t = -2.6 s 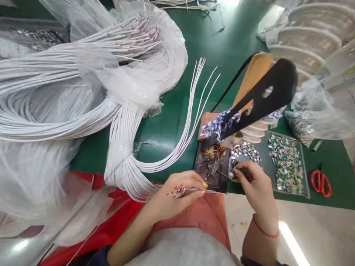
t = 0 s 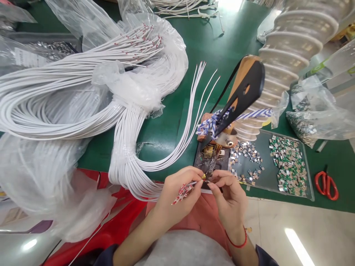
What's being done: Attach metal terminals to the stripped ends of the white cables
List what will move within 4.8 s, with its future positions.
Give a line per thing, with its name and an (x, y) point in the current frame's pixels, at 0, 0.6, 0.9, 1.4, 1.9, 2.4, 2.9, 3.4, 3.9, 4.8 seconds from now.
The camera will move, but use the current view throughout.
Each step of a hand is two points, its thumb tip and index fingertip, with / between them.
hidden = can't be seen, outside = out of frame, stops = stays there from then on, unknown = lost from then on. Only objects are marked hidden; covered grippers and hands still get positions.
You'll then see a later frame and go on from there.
bunch of white cables with red stripped ends: (184, 191) (182, 188) (181, 185) stops
right hand: (212, 182)/(215, 190) (210, 187)/(213, 196) (210, 183)/(213, 193) (208, 181)/(211, 192) (208, 181)/(213, 192) (209, 186)/(213, 194) (215, 185)/(214, 188) (213, 185)/(210, 188) stops

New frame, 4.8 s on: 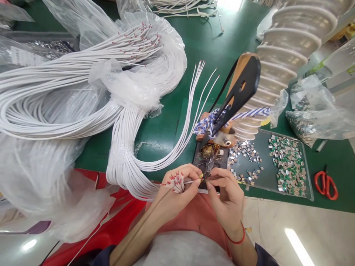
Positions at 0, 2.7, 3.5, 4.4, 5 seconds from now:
bunch of white cables with red stripped ends: (177, 183) (182, 216) (173, 207) (171, 196) (178, 188)
small metal terminal: hidden hidden hidden (233, 160) (231, 174)
left hand: (198, 180)/(198, 189) (204, 205)/(203, 212) (200, 208)/(207, 215) (199, 192)/(202, 198) (201, 190)/(203, 196)
right hand: (210, 183)/(207, 188) (212, 206)/(215, 220) (235, 162)/(234, 165) (236, 161)/(235, 163) (235, 177)/(235, 176)

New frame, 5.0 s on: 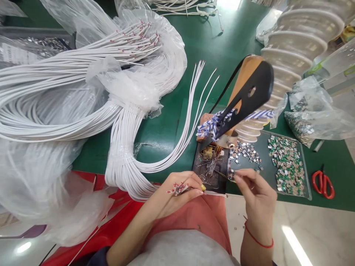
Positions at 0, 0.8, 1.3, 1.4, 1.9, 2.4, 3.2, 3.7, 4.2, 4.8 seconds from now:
bunch of white cables with red stripped ends: (179, 189) (178, 189) (183, 196) (185, 194) (186, 193) (183, 196) (186, 195) (185, 199) stops
small metal terminal: (232, 175) (205, 190) (208, 188) (209, 186) (208, 182) stops
left hand: (202, 191)/(204, 197) (199, 187)/(199, 198) (198, 186)/(199, 196) stops
right hand: (236, 178)/(235, 177) (207, 192)/(206, 193) (228, 190)/(222, 199) (224, 191)/(219, 198) (211, 183)/(210, 190) (212, 183)/(214, 192) (210, 186)/(211, 191) (210, 186)/(210, 192) (210, 189)/(211, 194) (211, 185)/(211, 191)

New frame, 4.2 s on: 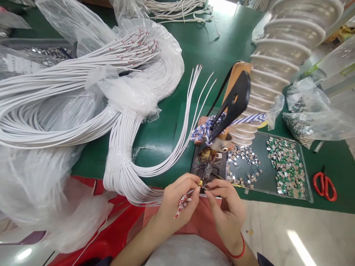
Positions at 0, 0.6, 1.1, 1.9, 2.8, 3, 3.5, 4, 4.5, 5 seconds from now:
bunch of white cables with red stripped ends: (183, 202) (183, 205) (183, 200) (180, 190) (176, 191) (176, 195) stops
left hand: (196, 188)/(198, 197) (197, 188)/(200, 197) (196, 187)/(198, 198) (197, 186)/(196, 198) (200, 190)/(197, 202) (203, 194)/(199, 205) (202, 194)/(198, 204) (198, 188)/(198, 199) stops

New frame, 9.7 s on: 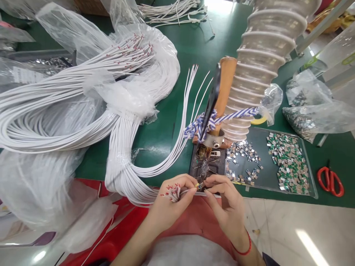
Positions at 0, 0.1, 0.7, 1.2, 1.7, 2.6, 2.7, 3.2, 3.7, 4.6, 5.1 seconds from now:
bunch of white cables with red stripped ends: (174, 193) (174, 197) (182, 211) (187, 211) (183, 209) (180, 217) (176, 213) (181, 195) (178, 203) (176, 189) (177, 190)
small metal terminal: (202, 188) (203, 189) (206, 199) (210, 202) (222, 218) hidden hidden hidden hidden hidden hidden
small metal terminal: hidden hidden hidden hidden hidden hidden hidden hidden (230, 154) (207, 187) (204, 187)
left hand: (194, 187)/(193, 199) (195, 190)/(194, 203) (201, 200)/(199, 213) (206, 201)/(204, 216) (207, 204)/(211, 217) (206, 211)/(207, 218) (203, 204)/(206, 208) (207, 195)/(210, 197) (204, 204)/(212, 204) (200, 188)/(202, 196) (199, 186)/(199, 196)
right hand: (209, 191)/(208, 196) (212, 192)/(212, 197) (208, 197)/(207, 203) (213, 198)/(210, 200) (230, 213)/(221, 203) (209, 208)/(208, 216) (208, 202)/(209, 214) (214, 193)/(212, 201) (232, 156)/(230, 159) (210, 189)/(207, 188) (207, 189)/(204, 189)

